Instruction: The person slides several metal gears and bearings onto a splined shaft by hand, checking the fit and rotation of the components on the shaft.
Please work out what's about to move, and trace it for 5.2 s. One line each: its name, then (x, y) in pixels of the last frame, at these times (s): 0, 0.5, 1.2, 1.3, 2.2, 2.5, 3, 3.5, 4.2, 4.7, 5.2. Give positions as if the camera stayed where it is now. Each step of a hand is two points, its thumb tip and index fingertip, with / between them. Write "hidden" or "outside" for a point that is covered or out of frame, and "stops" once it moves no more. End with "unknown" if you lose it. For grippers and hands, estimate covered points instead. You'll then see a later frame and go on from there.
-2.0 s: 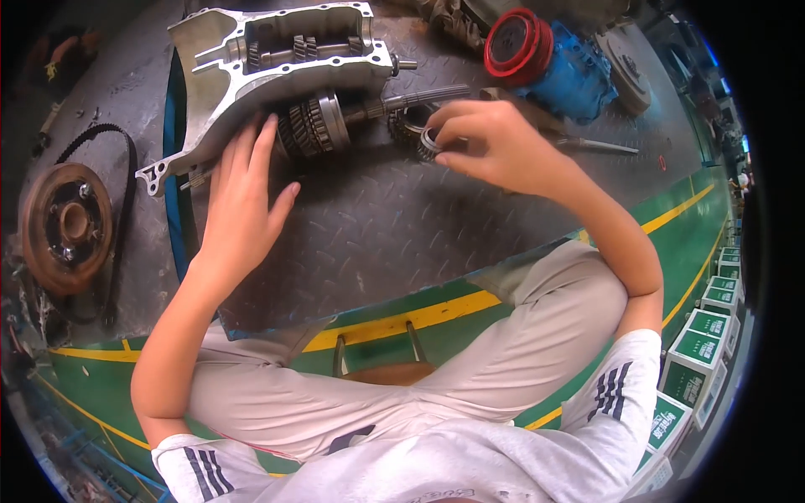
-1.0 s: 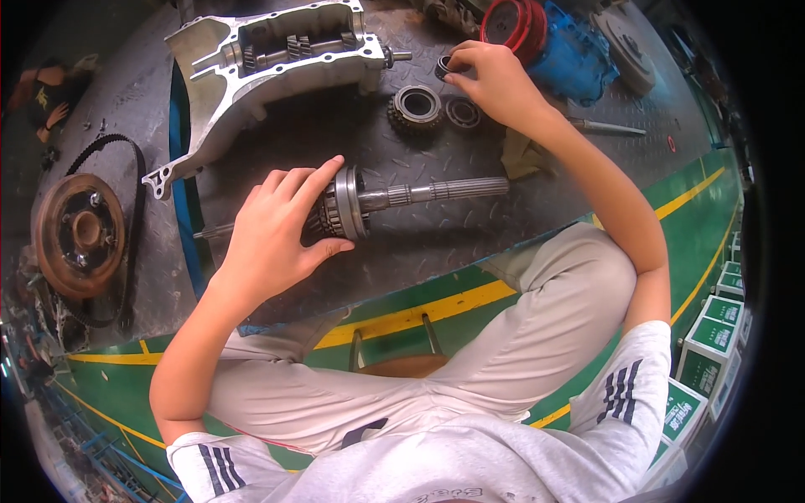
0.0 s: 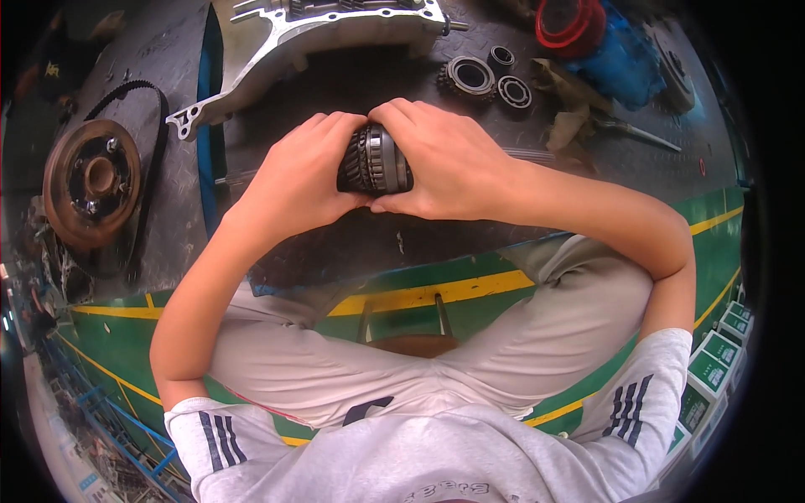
splined steel shaft with gear cluster: (387, 160) (380, 157) (386, 150) (383, 149) (379, 148) (382, 153) (393, 148) (388, 149) (389, 151) (380, 152) (404, 139)
left hand: (361, 196)/(366, 122) (373, 184)/(374, 119) (373, 175)/(365, 115) (371, 173)/(362, 115) (374, 184)/(382, 104) (360, 194)/(370, 110) (373, 190)/(376, 106) (370, 187)/(369, 106) (369, 189)/(372, 107) (375, 190)/(372, 109) (398, 174)/(392, 100)
right hand: (386, 197)/(383, 127) (408, 182)/(406, 125) (414, 176)/(411, 122) (395, 176)/(393, 123) unknown

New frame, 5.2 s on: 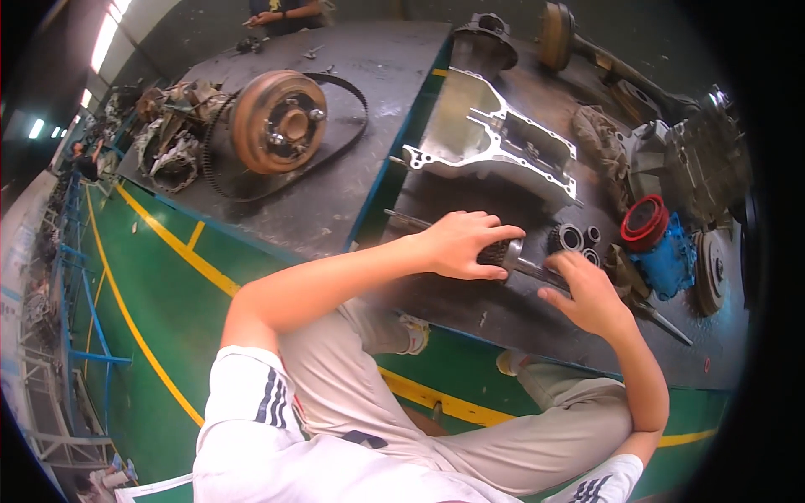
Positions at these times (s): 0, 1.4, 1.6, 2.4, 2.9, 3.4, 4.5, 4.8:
splined steel shaft with gear cluster: (516, 259) (516, 264) (516, 266) (516, 268) (514, 270) (514, 271) (515, 273) (504, 273)
left hand: (500, 278)/(521, 231) (496, 286)/(516, 232) (496, 286)/(516, 234) (492, 290)/(514, 237) (489, 293)/(515, 240) (489, 294)/(515, 242) (491, 296)/(522, 244) (479, 293)/(512, 244)
right hand: (545, 292)/(550, 263) (550, 287)/(570, 288) (549, 289)/(569, 294) (546, 297)/(555, 293) (545, 287)/(559, 304) (545, 290)/(560, 304) (548, 298)/(559, 307) (538, 296)/(549, 303)

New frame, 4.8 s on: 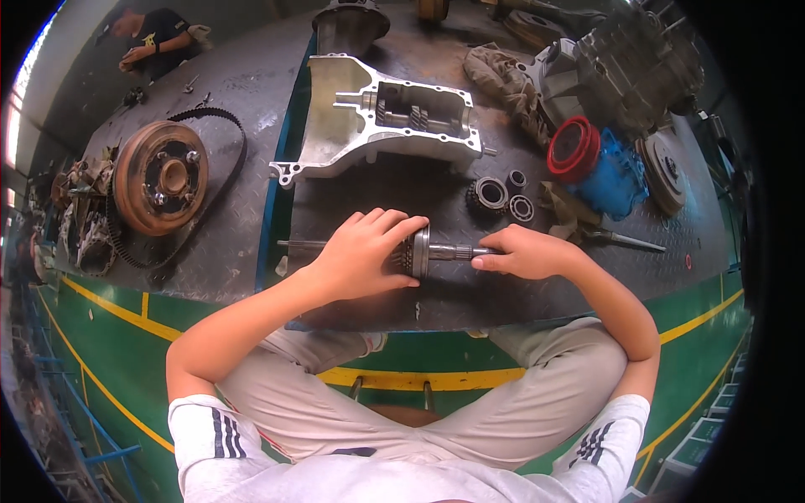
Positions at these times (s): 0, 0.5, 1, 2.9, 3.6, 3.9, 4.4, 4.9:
right hand: (472, 264)/(490, 264) (478, 263)/(494, 267) (479, 261)/(493, 265) (480, 261)/(492, 263) (480, 262)/(491, 263) (482, 263)/(494, 263) (500, 208)/(495, 176) (482, 216)/(482, 165)

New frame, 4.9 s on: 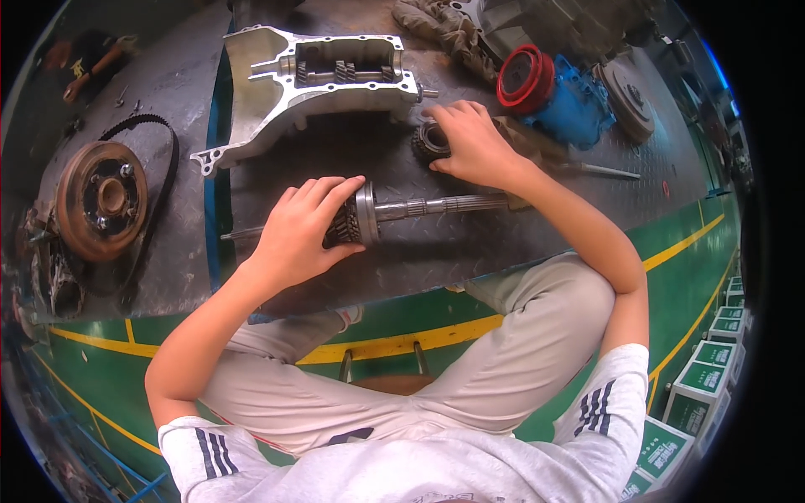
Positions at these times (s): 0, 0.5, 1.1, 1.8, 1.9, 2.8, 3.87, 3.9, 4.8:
small needle roller bearing: (465, 120) (465, 120) (465, 120) (465, 120) (465, 120) hidden (482, 207) (479, 208) (386, 209)
dark steel helical gear: (431, 140) (432, 143) (473, 140) (515, 183) (515, 188) hidden hidden hidden (520, 180)
left hand: (349, 245)/(361, 179) (347, 246)/(358, 176) (346, 248)/(360, 177) (337, 252)/(354, 185) (341, 253)/(354, 186) (324, 244)/(339, 176) (345, 246)/(360, 182) stops
right hand: (436, 163)/(428, 110) (436, 167)/(428, 119) (478, 167)/(462, 115) (524, 202)/(507, 158) (525, 208)/(506, 163) (443, 119)/(445, 117) (492, 202)/(495, 199) (489, 203)/(491, 196) (425, 223)/(392, 169)

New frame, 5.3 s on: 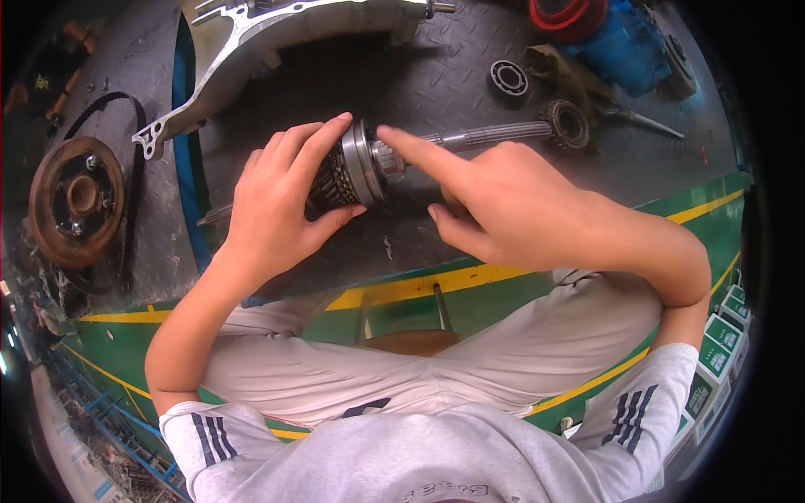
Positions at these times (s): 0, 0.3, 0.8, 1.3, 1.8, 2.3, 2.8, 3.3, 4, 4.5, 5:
small needle roller bearing: (389, 157) (390, 162) (390, 162) (390, 162) (390, 162) (390, 162) (390, 162) (388, 157) (390, 159) (413, 159) (433, 152)
left hand: (346, 205)/(349, 116) (346, 210)/(350, 122) (347, 220)/(351, 125) (358, 215)/(357, 122) (358, 212)/(355, 120) (352, 212)/(350, 121) stops
right hand: (448, 211)/(402, 147) (456, 247)/(442, 201) (448, 206)/(407, 134) (445, 205)/(420, 153) (449, 237)/(452, 203) (485, 330)/(494, 314) (466, 282)/(441, 228) (460, 234)/(446, 192) (475, 239)/(433, 187) (488, 204)/(426, 150) (469, 198)/(412, 163)

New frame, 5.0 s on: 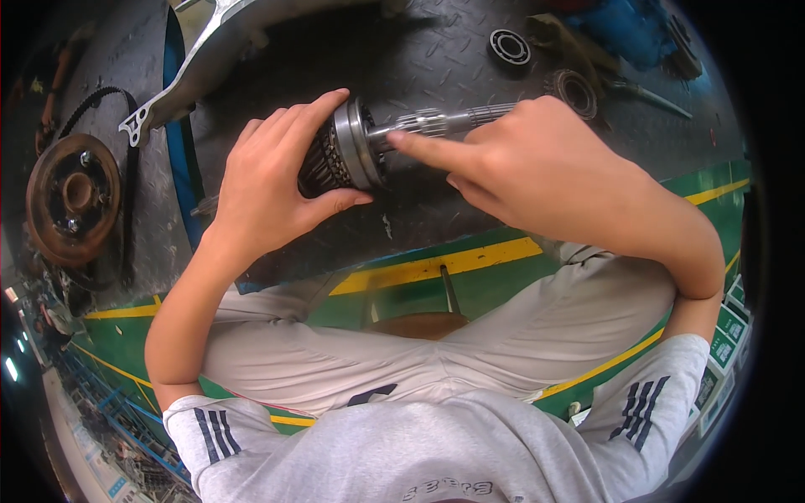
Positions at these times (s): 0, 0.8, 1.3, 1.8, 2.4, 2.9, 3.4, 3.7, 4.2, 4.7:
small needle roller bearing: (430, 123) (479, 110) (434, 126) (406, 130) (402, 132) (384, 136) (386, 134) (382, 135) stops
left hand: (346, 195)/(343, 94) (343, 196)/(342, 94) (343, 193)/(344, 94) (345, 191)/(347, 93) (342, 194)/(345, 94) (345, 193)/(343, 93) (347, 193)/(341, 93) (348, 194)/(342, 94) (348, 193)/(340, 94) (366, 198)/(342, 85)
right hand: (471, 171)/(408, 135) (491, 160)/(427, 118) (450, 144)/(434, 106) (416, 149)/(403, 105) (432, 155)/(397, 101) (408, 149)/(388, 110) (462, 207)/(420, 171) (450, 215)/(416, 166) (475, 229)/(412, 179) (480, 256)/(480, 228)

